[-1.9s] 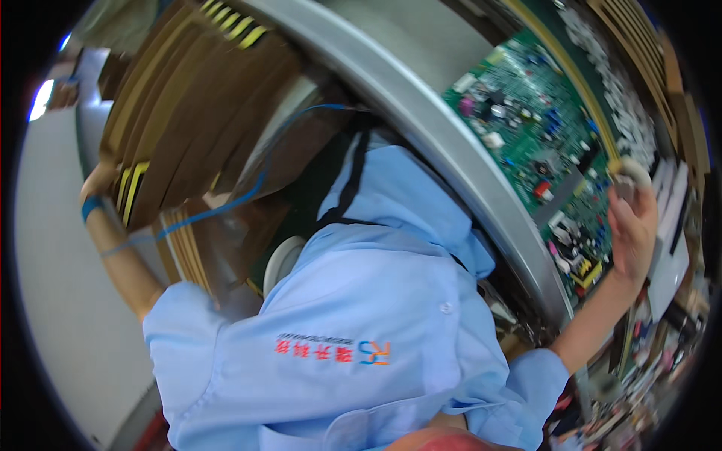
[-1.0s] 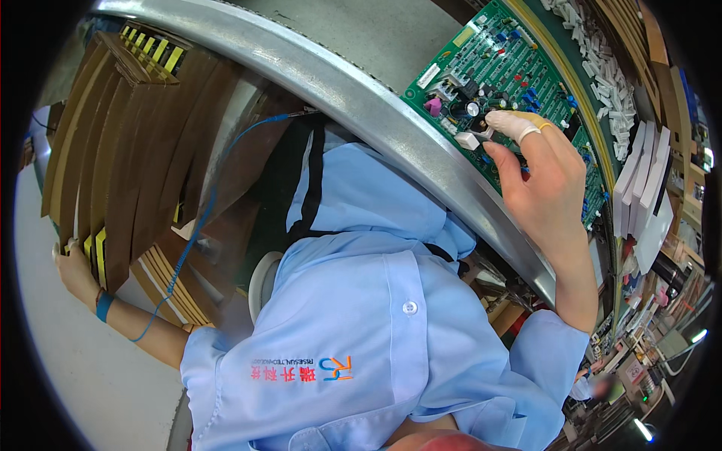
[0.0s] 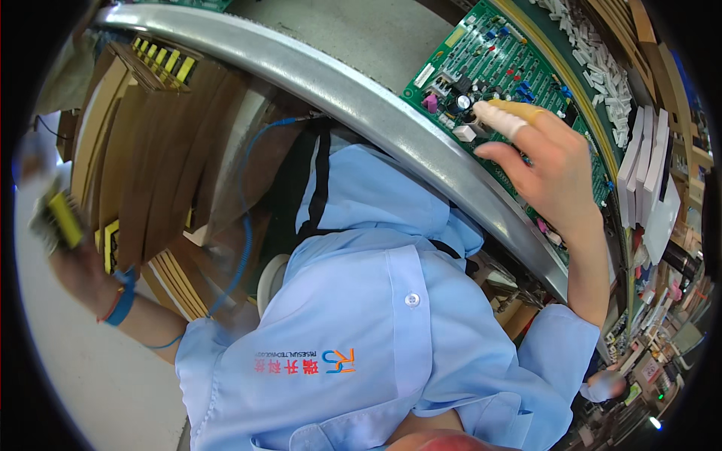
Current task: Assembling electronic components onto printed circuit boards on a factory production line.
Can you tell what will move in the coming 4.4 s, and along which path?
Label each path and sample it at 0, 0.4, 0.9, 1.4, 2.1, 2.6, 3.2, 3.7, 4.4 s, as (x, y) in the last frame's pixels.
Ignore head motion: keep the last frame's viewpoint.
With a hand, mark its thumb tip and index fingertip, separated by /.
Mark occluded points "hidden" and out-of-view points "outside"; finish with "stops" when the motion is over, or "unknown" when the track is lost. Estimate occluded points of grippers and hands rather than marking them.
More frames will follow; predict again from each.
yellow and black transformer: (62, 219) (517, 100) (586, 154) (572, 170) (592, 207) (570, 188) (530, 161) (543, 156) (543, 156)
green circuit board: (493, 88) (493, 88) (493, 88) (493, 88) (493, 88) (493, 88) (493, 88) (493, 88) (518, 111)
green circuit board: (582, 198) (582, 198) (582, 198) (582, 198) (582, 198) (582, 198) (582, 198) (582, 198) (589, 178)
left hand: (47, 226)/(53, 192) (432, 134)/(448, 33) (484, 133)/(576, 104) (508, 135)/(559, 105) (525, 127)/(585, 127) (522, 123)/(560, 108) (494, 128)/(527, 107) unknown
right hand: (496, 143)/(494, 112) (564, 428)/(561, 423) (568, 435)/(562, 421) (574, 409)/(565, 412) (552, 445)/(543, 442) outside outside (536, 243)/(543, 174) (440, 88)/(461, 83)

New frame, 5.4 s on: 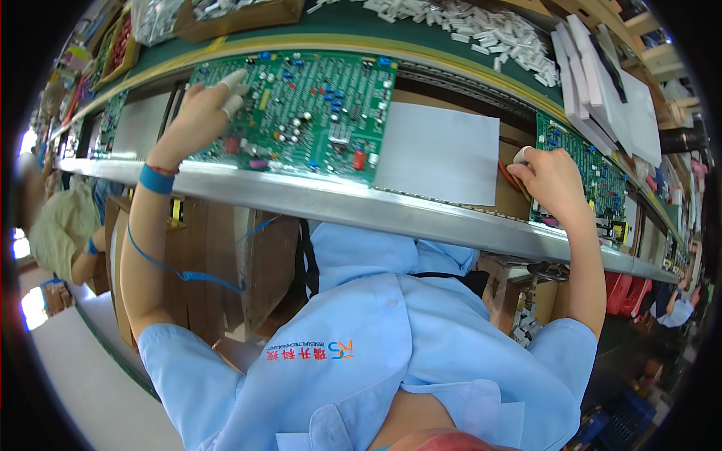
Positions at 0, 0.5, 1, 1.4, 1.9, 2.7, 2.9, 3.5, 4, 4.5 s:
green circuit board: (561, 163) (596, 186) (602, 189) stops
green circuit board: (604, 194) (624, 206) (629, 206) (627, 217) stops
green circuit board: (325, 116) (422, 127) (438, 131) stops
green circuit board: (226, 110) (297, 117) (322, 122) stops
smartphone in orange case: hidden hidden hidden hidden hidden hidden hidden (245, 309) (422, 199) (535, 117)
left hand: (234, 99)/(243, 72) (322, 64)/(345, 51) (236, 17)/(359, 28) (303, 209)/(334, 144) (294, 241)/(295, 228) (311, 261)/(306, 243) (332, 249)/(321, 225) (220, 354)/(203, 291) (360, 416)/(268, 145) (495, 219)/(462, 65)
right hand: (514, 168)/(525, 169) (559, 174)/(565, 177) (546, 178)/(548, 164) (416, 272)/(404, 262) (385, 253)/(382, 266) (413, 342)/(392, 352) (416, 347)/(394, 355) (410, 348)/(397, 347) (460, 361)/(442, 247) (629, 240)/(605, 192)

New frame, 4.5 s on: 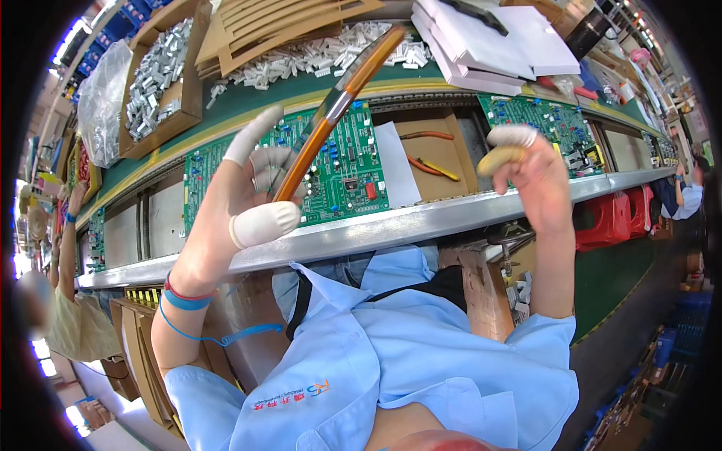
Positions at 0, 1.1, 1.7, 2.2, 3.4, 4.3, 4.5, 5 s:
green circuit board: (336, 161) (336, 161) (336, 161) (336, 161) (336, 161) (336, 161) (336, 161) (345, 175)
green circuit board: (226, 180) (231, 183) (228, 186) (237, 197) stops
smartphone in orange case: (333, 118) (446, 141) (413, 127) hidden hidden hidden hidden hidden
white plastic connector: hidden hidden hidden hidden (330, 74) (307, 118) (300, 120) (312, 117)
left hand: (300, 218)/(279, 115) (292, 238)/(256, 137) (278, 245)/(241, 140) (178, 144)/(142, 93) (260, 103)/(265, 89) (235, 104)/(234, 98) (220, 109)/(219, 102) (241, 186)/(240, 182)
right hand: (530, 157)/(487, 130) (483, 135)/(492, 111) (430, 136)/(427, 122) (452, 145)/(442, 140) (344, 72)/(344, 66) (311, 113)/(293, 107) (306, 114)/(292, 108) (322, 111)/(312, 106)

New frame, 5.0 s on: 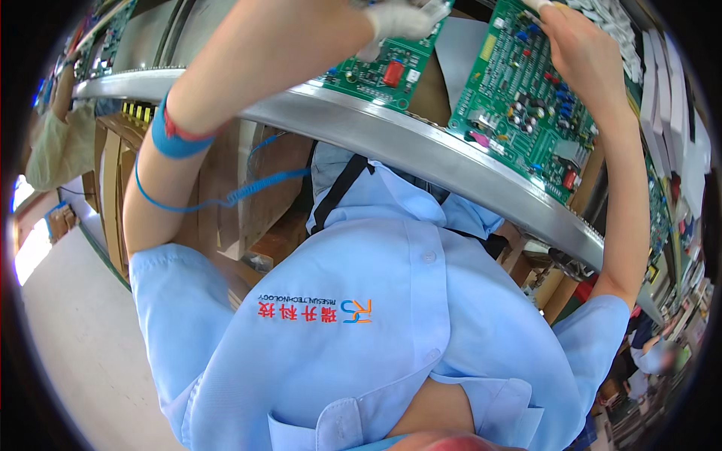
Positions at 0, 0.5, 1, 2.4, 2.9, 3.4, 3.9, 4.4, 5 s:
green circuit board: (528, 107) (544, 115) stops
white plastic connector: (532, 17) (545, 27) (557, 38) stops
white plastic connector: hidden hidden hidden (578, 11) outside outside outside stops
white plastic connector: hidden hidden hidden hidden hidden hidden (255, 27) (275, 37) (277, 42)
left hand: (426, 20)/(416, 11) (380, 197)/(383, 187) (380, 160)/(370, 151) outside outside (214, 12)/(228, 2) (257, 39)/(251, 38) (273, 41)/(259, 44) outside
right hand: (550, 24)/(544, 9) (577, 64)/(578, 35) (609, 40)/(614, 35) (576, 7)/(582, 1) outside outside outside stops

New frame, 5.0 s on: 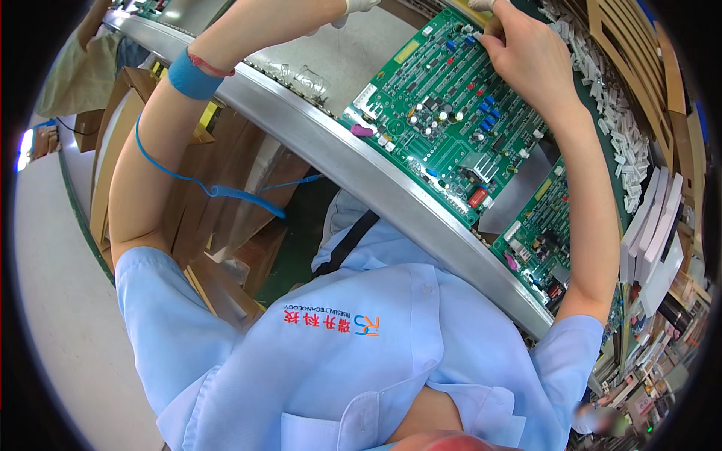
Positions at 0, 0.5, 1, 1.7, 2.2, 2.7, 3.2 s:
left hand: outside/(348, 14) (371, 15)/(342, 28) (370, 20)/(351, 24) (370, 12)/(360, 9) outside outside unknown
right hand: (495, 32)/(489, 12) (500, 38)/(493, 15) (487, 38)/(479, 8) (666, 215)/(677, 205) (665, 225)/(679, 218) (670, 207)/(681, 199) (688, 226)/(693, 225)

